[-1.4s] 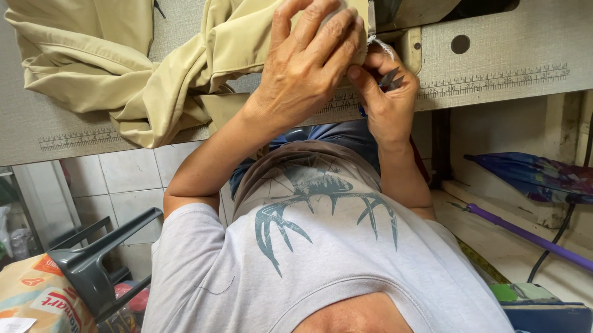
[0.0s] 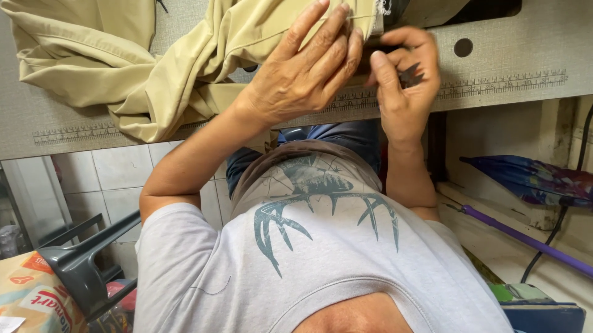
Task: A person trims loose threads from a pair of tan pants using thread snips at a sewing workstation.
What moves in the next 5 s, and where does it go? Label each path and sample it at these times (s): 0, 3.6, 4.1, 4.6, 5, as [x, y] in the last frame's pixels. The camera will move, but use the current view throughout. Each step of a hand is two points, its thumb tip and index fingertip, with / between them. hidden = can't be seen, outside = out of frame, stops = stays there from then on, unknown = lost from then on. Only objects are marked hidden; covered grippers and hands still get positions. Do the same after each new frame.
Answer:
tan pants: [181, 65] [73, 109] [89, 127] [89, 127] [163, 134]
blue-handled thread snips: [410, 76] [356, 1] [289, 100] [255, 110] [285, 77]
left hand: [348, 56]/[360, 31] outside unknown
right hand: [374, 54]/[381, 42] outside/[358, 4] [264, 94]/[266, 77] [234, 117]/[236, 78] [246, 65]/[248, 57]

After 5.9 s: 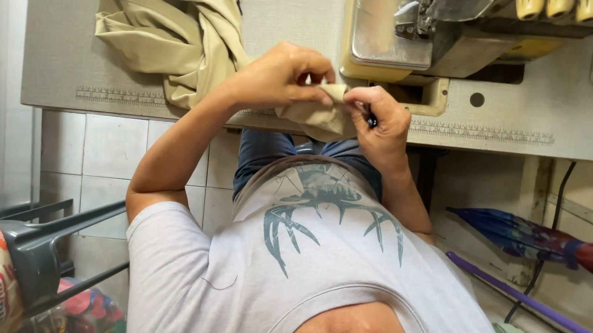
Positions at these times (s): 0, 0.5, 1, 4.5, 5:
tan pants: [204, 56] [217, 53] [220, 54] [271, 39] [277, 29]
blue-handled thread snips: [370, 117] [379, 108] [377, 108] [428, 113] [434, 98]
left hand: [331, 104]/[329, 73] [318, 83]/[310, 76] [320, 82]/[303, 76] [417, 53]/[405, 18] unknown
right hand: [347, 101]/[346, 99] [345, 98]/[357, 89] [342, 101]/[354, 87] [403, 103]/[405, 103] [412, 85]/[413, 86]

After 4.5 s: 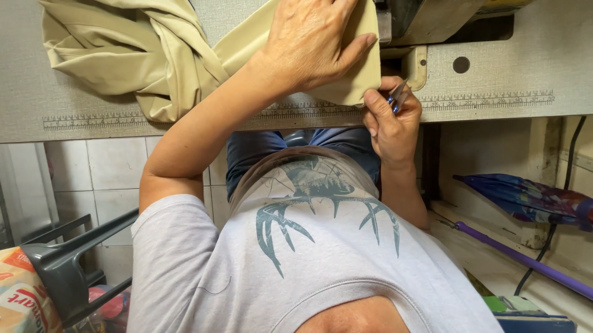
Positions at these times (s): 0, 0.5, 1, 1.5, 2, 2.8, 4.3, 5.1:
tan pants: [190, 60] [189, 49] [197, 48] [208, 53] [207, 54] [245, 36] [217, 54] [214, 57]
blue-handled thread snips: [396, 98] [399, 81] [404, 81] [402, 87] [409, 79] [413, 73] [388, 118] [398, 96]
right hand: [368, 91]/[371, 90] [373, 71]/[375, 72] [371, 76]/[374, 74] [375, 79]/[379, 77] [373, 64]/[388, 62] [369, 56]/[396, 45] [357, 112]/[362, 114] [366, 87]/[367, 88]

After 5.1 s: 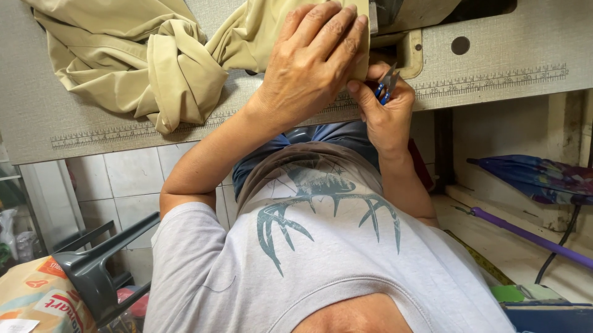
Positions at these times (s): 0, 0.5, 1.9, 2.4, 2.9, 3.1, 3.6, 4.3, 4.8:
tan pants: [190, 67] [188, 68] [242, 47] [192, 66] [199, 67] [200, 66] [199, 65] [196, 67] [227, 47]
blue-handled thread snips: [385, 87] [393, 72] [374, 92] [368, 105] [375, 115] [376, 113] [383, 99] [388, 75] [370, 75]
left hand: [360, 39]/[363, 19] [354, 33]/[360, 12] [224, 55]/[223, 32] [266, 34]/outside [345, 59]/[360, 34] [349, 57]/[365, 29] [356, 53]/[368, 26] [353, 42]/[368, 9] [221, 58]/[212, 34]
right hand: [351, 81]/[353, 81] [351, 68]/[359, 64] [341, 87]/[351, 93] [338, 103]/[340, 102] [346, 108]/[353, 117] [348, 106]/[352, 112] [352, 93]/[355, 99] [353, 71]/[354, 67] [325, 79]/[348, 53]

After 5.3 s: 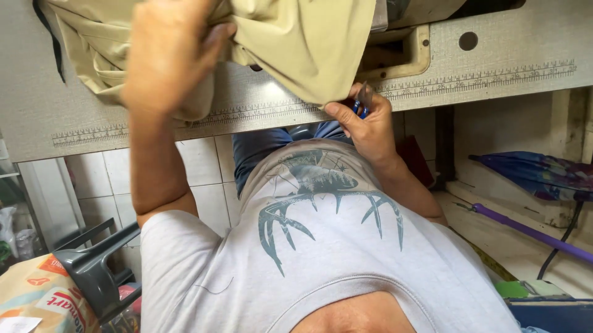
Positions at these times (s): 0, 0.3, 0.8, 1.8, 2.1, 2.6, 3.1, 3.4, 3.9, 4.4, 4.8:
tan pants: [241, 37] [203, 67] [205, 66] [200, 63] [204, 59] [203, 60] [201, 61] [200, 64] [192, 68] [155, 48] [240, 39]
blue-handled thread snips: [360, 103] [373, 98] [392, 97] [382, 72] [391, 65] [387, 93] [393, 86] [394, 77] [396, 60] [401, 56] [391, 58]
left hand: [226, 25]/[213, 13] [308, 102]/[319, 46] [345, 70]/[351, 60] [346, 69]/[350, 50] [364, 100]/[362, 83] [361, 45]/[363, 20] [360, 31]/[362, 8] [363, 36]/[363, 13] [362, 59]/outside [252, 52]/[254, 2] [250, 87]/outside
right hand: [328, 104]/[339, 112] [341, 93]/[350, 92] [356, 101]/[366, 96] [350, 73]/[344, 64] [361, 64]/[363, 63] [349, 92]/[355, 85] [355, 88]/[365, 80] [352, 77]/[357, 70] [358, 58]/[358, 52] [361, 47]/[371, 40] [350, 38]/[366, 32]

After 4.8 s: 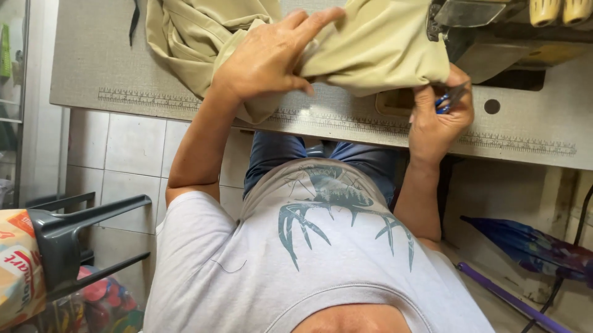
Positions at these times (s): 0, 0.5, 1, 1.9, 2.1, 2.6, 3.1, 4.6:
tan pants: [324, 51] [251, 45] [325, 40] [293, 64] [296, 64] [289, 61] [285, 60] [294, 55]
blue-handled thread snips: [448, 100] [455, 94] [413, 119] [440, 132] [434, 135] [440, 120] [458, 99] [444, 99]
left hand: [317, 93]/[335, 11] [305, 106]/[325, 29] [318, 54]/[321, 18] [419, 97]/[430, 84] [418, 101]/[429, 87] [419, 89]/[431, 76] [415, 71]/[429, 53] [447, 62]/[441, 60]
right hand: [418, 75]/[432, 74] [423, 70]/[437, 75] [383, 113]/[389, 114] [407, 124]/[415, 122] [403, 126]/[412, 124] [410, 111]/[416, 108] [421, 87]/[434, 81] [419, 74]/[429, 68]

